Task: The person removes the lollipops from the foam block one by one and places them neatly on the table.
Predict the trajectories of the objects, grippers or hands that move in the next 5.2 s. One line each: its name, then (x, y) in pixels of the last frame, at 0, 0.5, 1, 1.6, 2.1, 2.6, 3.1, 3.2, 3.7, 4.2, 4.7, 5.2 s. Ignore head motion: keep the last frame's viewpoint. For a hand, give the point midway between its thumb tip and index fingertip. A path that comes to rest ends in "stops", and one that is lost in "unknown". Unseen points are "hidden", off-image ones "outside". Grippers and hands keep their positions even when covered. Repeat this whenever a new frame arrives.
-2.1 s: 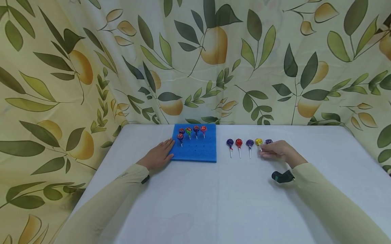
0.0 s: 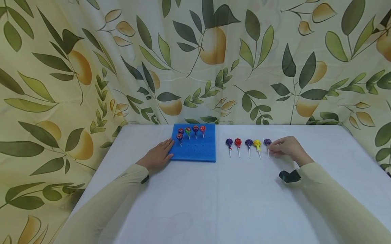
purple lollipop: (180, 138) (180, 138) (180, 138) (180, 138) (180, 138) (180, 138) (180, 138) (180, 138) (179, 138) (179, 138) (181, 136) (190, 133)
right hand: (275, 148) (279, 143) (260, 135) (224, 134) (204, 138) (194, 140) (188, 141) (187, 141) (187, 141) (186, 142) (187, 139) (196, 136)

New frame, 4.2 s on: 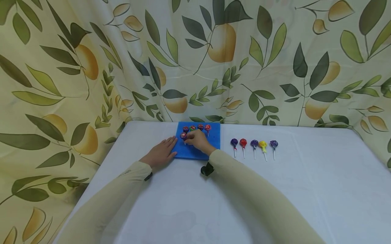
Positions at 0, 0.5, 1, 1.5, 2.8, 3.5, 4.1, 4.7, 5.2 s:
purple lollipop: (184, 137) (186, 134) (195, 132) (205, 130) (252, 132) (279, 134) (285, 140) (284, 142) (283, 144)
right hand: (191, 141) (192, 138) (202, 135) (212, 134) (258, 139) (285, 140) (291, 145) (292, 147) (291, 149)

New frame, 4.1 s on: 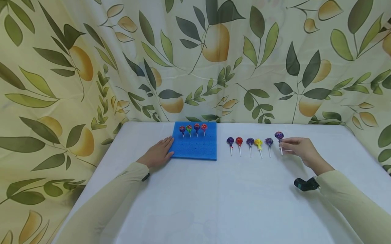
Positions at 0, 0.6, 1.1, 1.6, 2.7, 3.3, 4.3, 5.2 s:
right hand: (286, 143) (287, 144) (286, 147) (287, 148) (286, 150) stops

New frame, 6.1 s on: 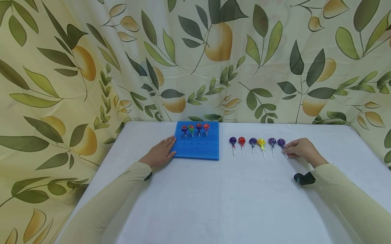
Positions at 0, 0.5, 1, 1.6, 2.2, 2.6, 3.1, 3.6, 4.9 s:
right hand: (290, 151) (290, 151) (291, 147) (268, 130) (232, 126) (221, 126) (214, 129) (213, 130) (214, 123)

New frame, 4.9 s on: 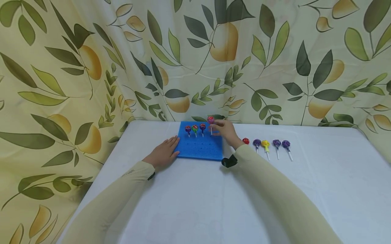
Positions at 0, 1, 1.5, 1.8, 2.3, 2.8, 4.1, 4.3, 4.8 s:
pink lollipop: (211, 121) (233, 121) (252, 124) (265, 125) (287, 129) (298, 136) (296, 145) stops
right hand: (218, 124) (240, 125) (257, 130) (271, 132) (292, 135) (303, 141) (305, 151) stops

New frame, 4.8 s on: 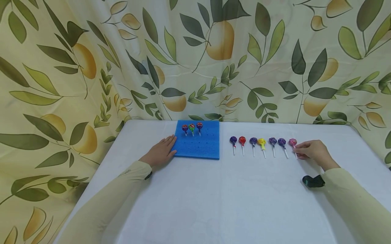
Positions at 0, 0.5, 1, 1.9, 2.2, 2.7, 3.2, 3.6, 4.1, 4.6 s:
right hand: (301, 150) (302, 148) (303, 144) (268, 130) (251, 127) (230, 126) (218, 127) (210, 128) (207, 128) (205, 129)

